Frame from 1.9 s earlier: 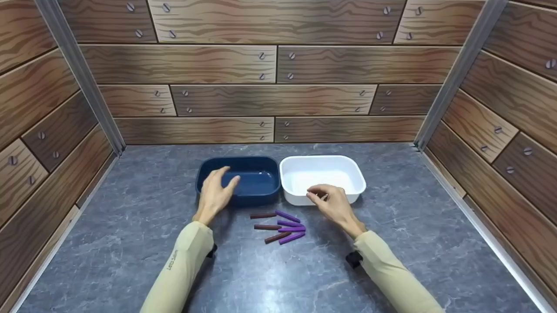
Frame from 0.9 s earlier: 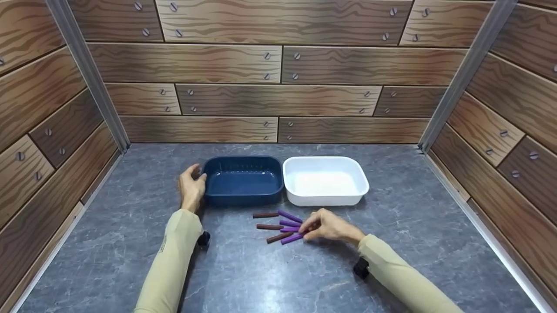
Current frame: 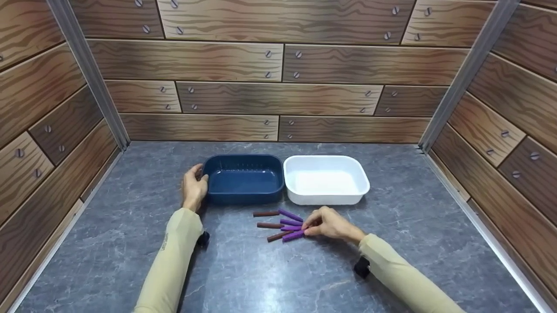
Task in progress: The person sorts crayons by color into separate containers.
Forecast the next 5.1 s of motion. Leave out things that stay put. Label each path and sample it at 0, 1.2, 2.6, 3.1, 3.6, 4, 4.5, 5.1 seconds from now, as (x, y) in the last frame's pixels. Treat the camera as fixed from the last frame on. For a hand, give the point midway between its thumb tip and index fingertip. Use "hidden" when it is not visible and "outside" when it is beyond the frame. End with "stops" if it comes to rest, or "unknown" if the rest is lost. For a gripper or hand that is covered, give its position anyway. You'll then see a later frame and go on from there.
purple crayon: (294, 236) (272, 196) (241, 170) (244, 169) (244, 169) (244, 169) (245, 181) (245, 181)
right hand: (311, 234) (290, 198) (259, 173) (262, 173) (262, 172) (261, 173) (259, 171) (270, 182)

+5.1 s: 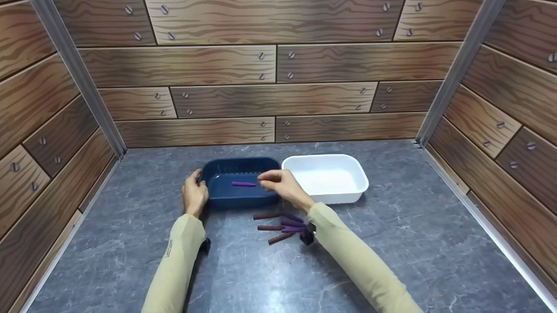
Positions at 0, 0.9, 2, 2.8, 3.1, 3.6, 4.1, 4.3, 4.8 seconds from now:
purple crayon: (292, 218) (292, 218) (289, 219) (280, 213) (271, 210) (264, 191) (258, 181) (252, 178) (246, 172)
right hand: (269, 184) (302, 213) (303, 222) (295, 215) (287, 213) (281, 194) (276, 183) (270, 179) (263, 174)

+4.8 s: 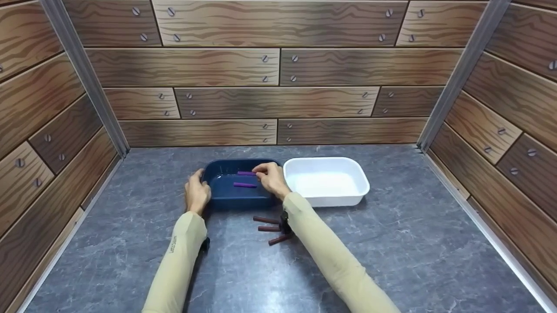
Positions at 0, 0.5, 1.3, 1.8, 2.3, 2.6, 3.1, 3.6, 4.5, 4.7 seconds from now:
right hand: (264, 175) (266, 175) (264, 175) (260, 177) (271, 186) (279, 197) (293, 215) (305, 228) stops

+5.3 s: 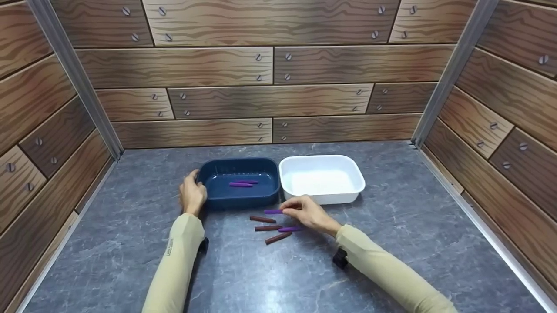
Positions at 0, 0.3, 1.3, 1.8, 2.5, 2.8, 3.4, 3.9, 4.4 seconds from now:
purple crayon: (274, 211) (266, 207) (252, 181) (243, 176) (241, 177) (240, 178) (241, 179) (244, 183) (244, 183)
right hand: (289, 214) (282, 210) (270, 186) (259, 180) (257, 180) (257, 180) (257, 181) (256, 177) (266, 188)

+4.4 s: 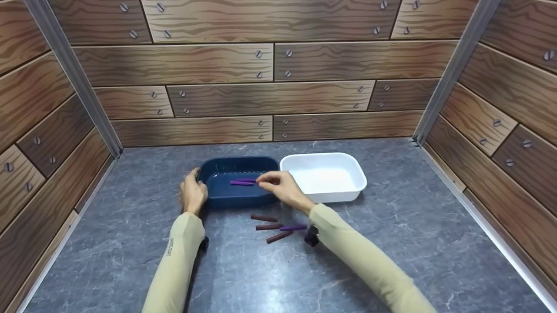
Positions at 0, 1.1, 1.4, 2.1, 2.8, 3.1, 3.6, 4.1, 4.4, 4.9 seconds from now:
purple crayon: (292, 228) (292, 228) (292, 228) (292, 227) (290, 222) (281, 216) (266, 208) (254, 193) (248, 183) (244, 175)
right hand: (267, 186) (299, 214) (306, 220) (306, 229) (305, 224) (297, 219) (284, 212) (271, 197) (267, 187) (262, 180)

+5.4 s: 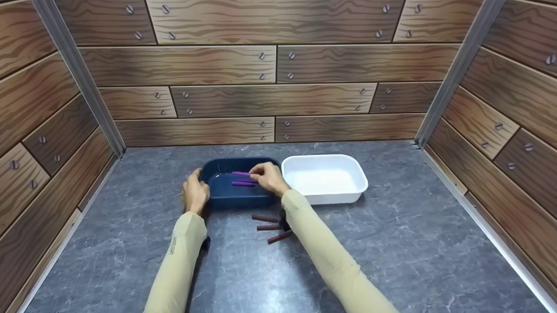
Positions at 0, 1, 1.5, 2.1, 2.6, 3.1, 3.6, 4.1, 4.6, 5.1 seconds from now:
brown crayon: (265, 218) (265, 218) (265, 218) (265, 218) (265, 218) (265, 218) (266, 219) (266, 223) (266, 219) (278, 212)
left hand: (212, 178) (213, 178) (213, 178) (217, 172) (250, 181) (270, 207) (268, 220) (266, 226) (267, 223) (278, 216)
right hand: (259, 179) (259, 176) (275, 172) (330, 174) (370, 173) stops

